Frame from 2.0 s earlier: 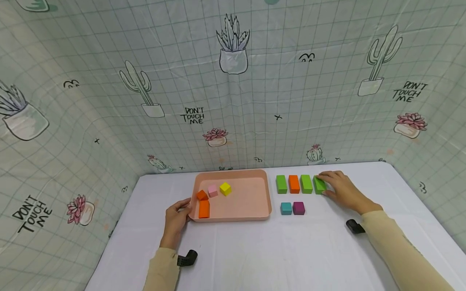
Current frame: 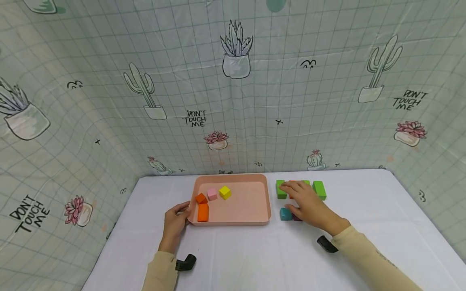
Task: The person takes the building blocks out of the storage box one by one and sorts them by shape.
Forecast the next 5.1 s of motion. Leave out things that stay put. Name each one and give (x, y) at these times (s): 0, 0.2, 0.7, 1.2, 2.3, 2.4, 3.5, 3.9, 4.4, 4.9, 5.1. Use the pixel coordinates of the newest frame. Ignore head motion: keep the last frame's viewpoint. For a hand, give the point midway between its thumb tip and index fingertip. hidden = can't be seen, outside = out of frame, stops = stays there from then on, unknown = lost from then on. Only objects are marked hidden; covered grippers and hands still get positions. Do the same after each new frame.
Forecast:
right hand: (283, 195) (277, 199) (266, 203) (255, 204) (235, 188) (234, 187) (228, 189) (228, 190) (228, 192) (231, 194) (233, 194)

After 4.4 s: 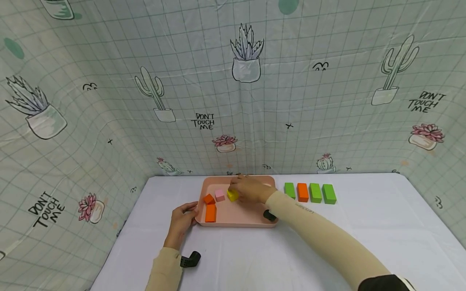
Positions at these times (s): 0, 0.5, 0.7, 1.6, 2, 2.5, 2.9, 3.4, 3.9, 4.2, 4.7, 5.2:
yellow cube: (232, 195) (236, 201) (239, 200) (272, 200) (290, 203) (317, 208) (326, 214) (324, 218) stops
right hand: (236, 195) (238, 197) (240, 198) (273, 200) (293, 203) (319, 207) (327, 213) (324, 216) (322, 216) (322, 216) (321, 215) (318, 211)

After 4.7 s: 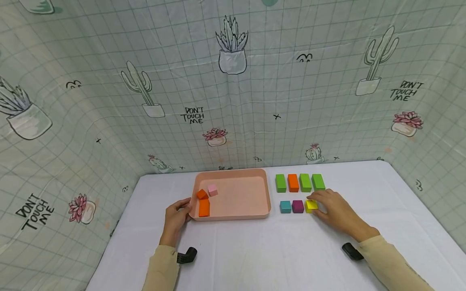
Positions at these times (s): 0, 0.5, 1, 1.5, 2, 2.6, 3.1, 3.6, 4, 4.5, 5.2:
right hand: (310, 203) (307, 199) (297, 199) (285, 200) (272, 202) (261, 205) (249, 199) (236, 188) (227, 183) (219, 182) (213, 186)

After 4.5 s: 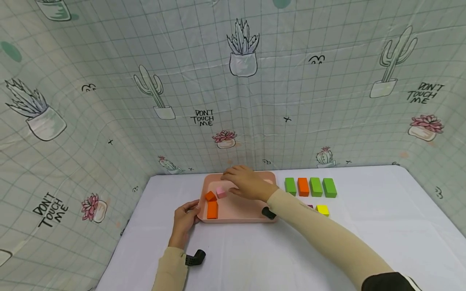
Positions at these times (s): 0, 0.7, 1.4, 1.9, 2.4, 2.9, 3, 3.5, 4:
pink cube: (221, 192) (221, 192) (221, 192) (225, 193) (232, 194) (260, 190) (267, 189) (304, 194) (335, 202)
right hand: (227, 185) (221, 188) (222, 193) (226, 194) (231, 193) (259, 190) (267, 191) (304, 195) (334, 203)

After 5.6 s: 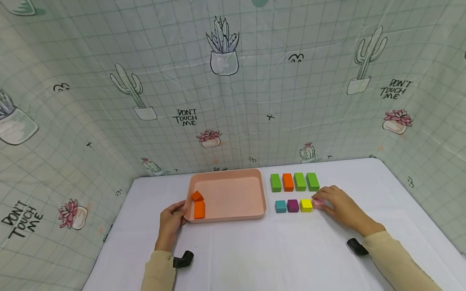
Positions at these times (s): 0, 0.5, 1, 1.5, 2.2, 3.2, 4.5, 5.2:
right hand: (315, 203) (315, 202) (314, 198) (295, 199) (268, 204) (225, 194) (203, 204) (202, 207)

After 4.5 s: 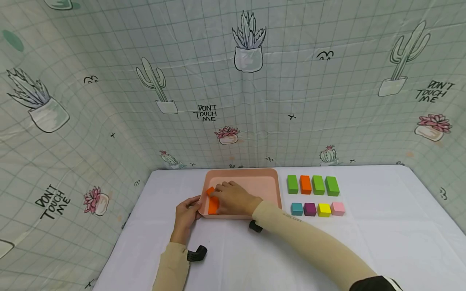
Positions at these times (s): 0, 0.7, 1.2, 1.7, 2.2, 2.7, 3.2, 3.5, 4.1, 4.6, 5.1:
orange rectangular block: (214, 205) (218, 206) (222, 206) (240, 201) (277, 189) (320, 185) (344, 183) (351, 185) (349, 187) stops
right hand: (217, 201) (217, 204) (222, 205) (239, 201) (277, 190) (320, 186) (344, 184) (349, 185) (348, 186) stops

